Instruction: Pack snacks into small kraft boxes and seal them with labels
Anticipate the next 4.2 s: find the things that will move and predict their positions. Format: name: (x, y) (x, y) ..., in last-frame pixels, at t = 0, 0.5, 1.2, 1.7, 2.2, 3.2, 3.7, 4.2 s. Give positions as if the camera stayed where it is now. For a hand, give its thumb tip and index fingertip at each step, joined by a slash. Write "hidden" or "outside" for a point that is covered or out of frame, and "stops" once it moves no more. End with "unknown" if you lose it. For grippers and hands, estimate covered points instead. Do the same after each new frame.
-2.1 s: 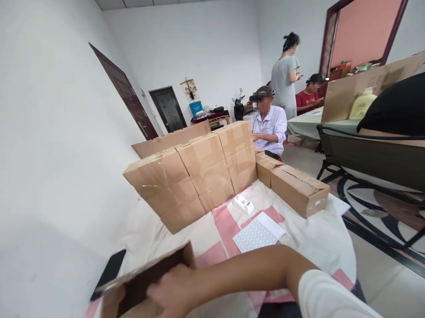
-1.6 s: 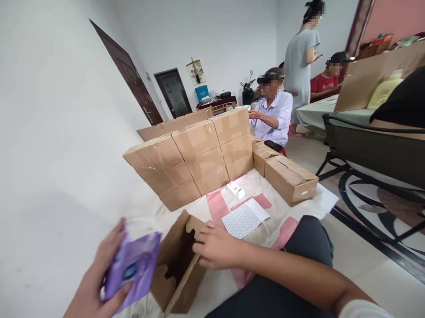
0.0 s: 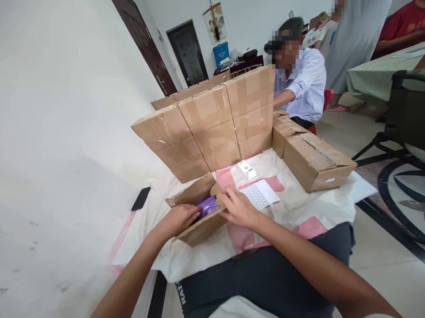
small kraft cardboard box: (198, 212) (200, 217) (207, 205) (205, 201) stops
left hand: (198, 214)/(204, 212) (171, 208)/(181, 198) (205, 217)/(202, 203) (204, 210)/(198, 198) stops
right hand: (220, 208)/(216, 198) (220, 199)/(219, 185) (249, 163)/(246, 166) (247, 167)/(248, 171) unknown

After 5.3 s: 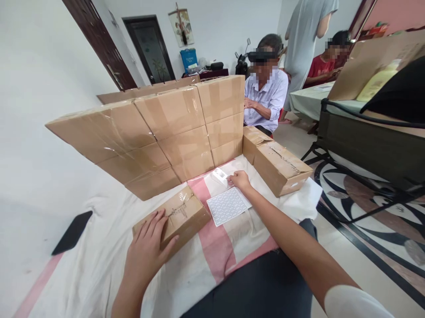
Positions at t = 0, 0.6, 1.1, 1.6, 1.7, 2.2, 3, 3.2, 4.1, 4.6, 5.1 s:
small kraft cardboard box: (174, 221) (167, 229) (167, 229) (167, 229) (167, 229) (167, 229) (167, 229) (167, 229) (167, 229) (169, 226) (168, 235)
strip of clear tape: hidden hidden hidden hidden (229, 178) (232, 184) (219, 176) (220, 177) hidden hidden hidden
left hand: (174, 234)/(168, 219) (231, 195)/(228, 179) (229, 183)/(225, 173) (230, 183)/(222, 170) (231, 184)/(222, 169) (231, 184)/(220, 170) (217, 177)/(218, 173) (219, 177)/(221, 176) (218, 179)/(222, 182) (195, 246)/(198, 244) (134, 246)/(130, 250)
right hand: (231, 180)/(235, 180) (230, 179)/(235, 180) (231, 181)/(236, 183) (232, 179)/(238, 182) (231, 175)/(237, 180) (233, 181)/(240, 184) (219, 171)/(234, 178) (218, 174)/(232, 179) (234, 175)/(241, 177) (192, 203)/(185, 185) (185, 231)/(181, 209)

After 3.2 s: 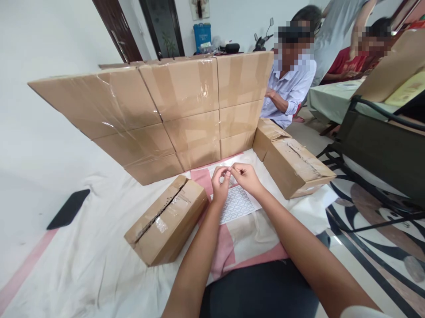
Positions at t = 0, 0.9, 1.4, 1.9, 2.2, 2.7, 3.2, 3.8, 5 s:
small kraft cardboard box: (167, 221) (167, 221) (170, 217) (168, 227) stops
strip of clear tape: (229, 170) hidden hidden hidden (96, 258) (112, 247) (117, 247) (119, 246) (132, 233)
left hand: (229, 171)/(230, 169) (227, 173)/(230, 176) (199, 245)/(202, 244) (130, 239)/(125, 243) (97, 259)/(89, 261) (125, 246)/(112, 239) (129, 250)/(118, 235) (127, 249)/(114, 241) (134, 241)/(123, 215)
right hand: (229, 168)/(243, 175) (244, 170)/(250, 173) (197, 197)/(191, 176) (187, 226)/(183, 201) (187, 224)/(185, 201) stops

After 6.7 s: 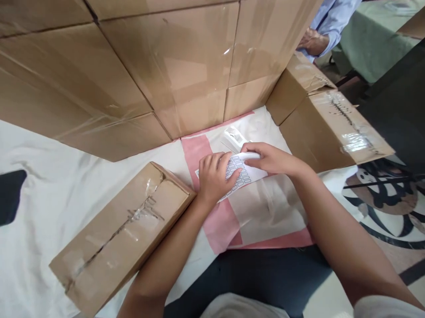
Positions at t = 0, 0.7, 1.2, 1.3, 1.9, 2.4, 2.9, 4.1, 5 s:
small kraft cardboard box: (120, 240) (120, 240) (120, 240) (120, 240) (120, 240) (120, 240) (120, 240) (149, 246) (152, 248)
sheet of label stickers: (239, 171) (248, 184) (261, 195) (262, 193) (262, 200) (291, 208) stops
small white label sticker: hidden hidden hidden hidden hidden (228, 163) (226, 158) (187, 209) (192, 214)
left hand: (240, 168)/(231, 154) (240, 173)/(246, 164) (237, 170)/(237, 161) (236, 169)/(235, 161) (231, 166)/(232, 165) (229, 164)/(224, 157) (228, 162)/(219, 152) (166, 232)/(166, 198) (174, 233)/(174, 198)
right hand: (244, 163)/(244, 162) (247, 172)/(245, 173) (241, 173)/(240, 169) (240, 171)/(238, 166) (241, 162)/(237, 157) (259, 151)/(254, 141) (231, 160)/(232, 163) (197, 216)/(194, 212) (190, 212)/(182, 181)

